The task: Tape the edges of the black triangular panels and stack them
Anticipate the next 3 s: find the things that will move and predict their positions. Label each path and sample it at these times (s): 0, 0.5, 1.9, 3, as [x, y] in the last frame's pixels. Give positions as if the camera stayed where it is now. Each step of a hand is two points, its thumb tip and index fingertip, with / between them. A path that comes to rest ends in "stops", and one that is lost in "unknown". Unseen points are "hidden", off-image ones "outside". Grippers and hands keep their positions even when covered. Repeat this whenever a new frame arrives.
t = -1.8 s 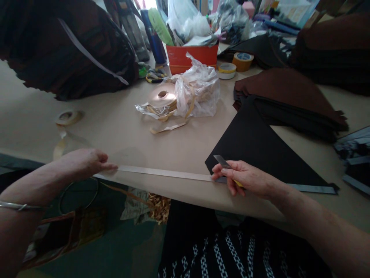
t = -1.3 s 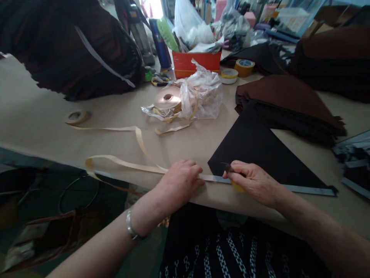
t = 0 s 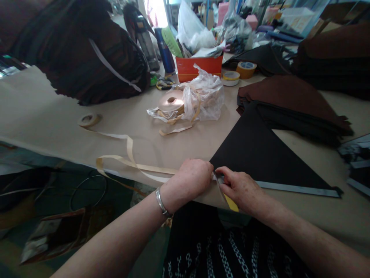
yellow-handled knife: [227, 195] [272, 189] hidden [315, 140]
long strip of beige tape: [162, 178] [152, 183] [189, 180] [247, 169]
left hand: [210, 177]/[209, 181] [205, 181]/[201, 187] [243, 189]/[232, 196] [233, 176]/[221, 186]
right hand: [222, 184]/[215, 176] [262, 180]/[257, 174] unknown

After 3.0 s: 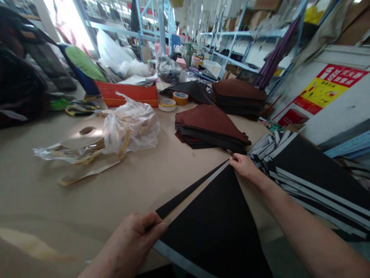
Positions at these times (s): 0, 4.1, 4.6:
yellow-handled knife: [233, 156] [166, 201] [169, 233]
long strip of beige tape: [188, 201] outside outside
left hand: [168, 223]/[157, 243] outside [144, 227]/[142, 228]
right hand: [230, 163]/[232, 165] [159, 207]/[167, 205] [161, 227]/[162, 232]

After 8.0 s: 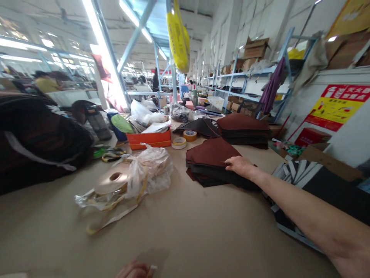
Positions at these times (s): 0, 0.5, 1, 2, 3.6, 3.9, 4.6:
black triangular panel with brown back: [217, 152] [223, 135] [218, 165] [204, 249] [207, 235] stops
yellow-handled knife: hidden hidden hidden [232, 214] [285, 232] [286, 235] [284, 235]
long strip of beige tape: hidden hidden outside outside [222, 273] [227, 276] outside
right hand: [226, 167]/[225, 164] [246, 135]/[244, 134] unknown

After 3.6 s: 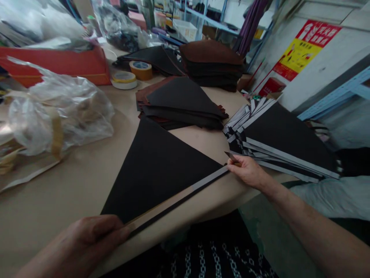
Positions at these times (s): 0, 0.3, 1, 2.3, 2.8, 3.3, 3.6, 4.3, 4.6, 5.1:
yellow-handled knife: [232, 158] [233, 159] [232, 160] [221, 158] [221, 157] [196, 176] [140, 254] [117, 242] [136, 258] [135, 261]
long strip of beige tape: [176, 198] [180, 199] [181, 201] [129, 240] [94, 264] outside outside hidden outside outside
right hand: [228, 167]/[231, 169] [229, 169]/[231, 172] [229, 168]/[231, 167] [210, 166]/[214, 166] [209, 169]/[216, 166] [190, 185]/[186, 183] [139, 250]/[128, 247] [118, 247]/[124, 257] [126, 256]/[118, 247] [128, 254]/[116, 247]

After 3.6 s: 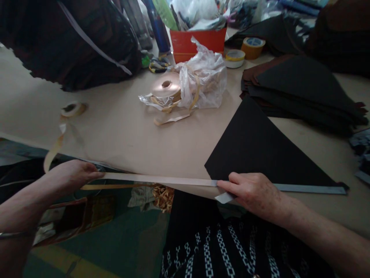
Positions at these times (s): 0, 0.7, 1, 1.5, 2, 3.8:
yellow-handled knife: [228, 197] [232, 179] [230, 198] [226, 199] [229, 207] hidden
long strip of beige tape: [162, 179] [128, 181] [149, 181] [147, 187] [149, 198] [190, 179]
left hand: [105, 171]/[95, 182] [182, 173]/[179, 174] [205, 181]/[204, 182] [207, 180]/[204, 182] [216, 193]/[216, 199] [251, 181]/[241, 187]
right hand: [228, 194]/[219, 187] [235, 182]/[234, 191] [224, 191]/[217, 183] [222, 191]/[214, 182] [222, 191]/[216, 187] unknown

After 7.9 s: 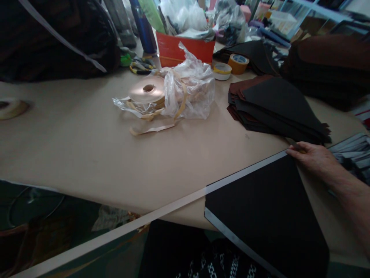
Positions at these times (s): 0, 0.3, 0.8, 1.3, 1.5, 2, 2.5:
yellow-handled knife: hidden [296, 145] [218, 186] [224, 175] [226, 195] [217, 213] [215, 220]
long strip of beige tape: hidden [157, 213] [124, 228] [131, 227] [88, 243] [93, 236] [96, 231]

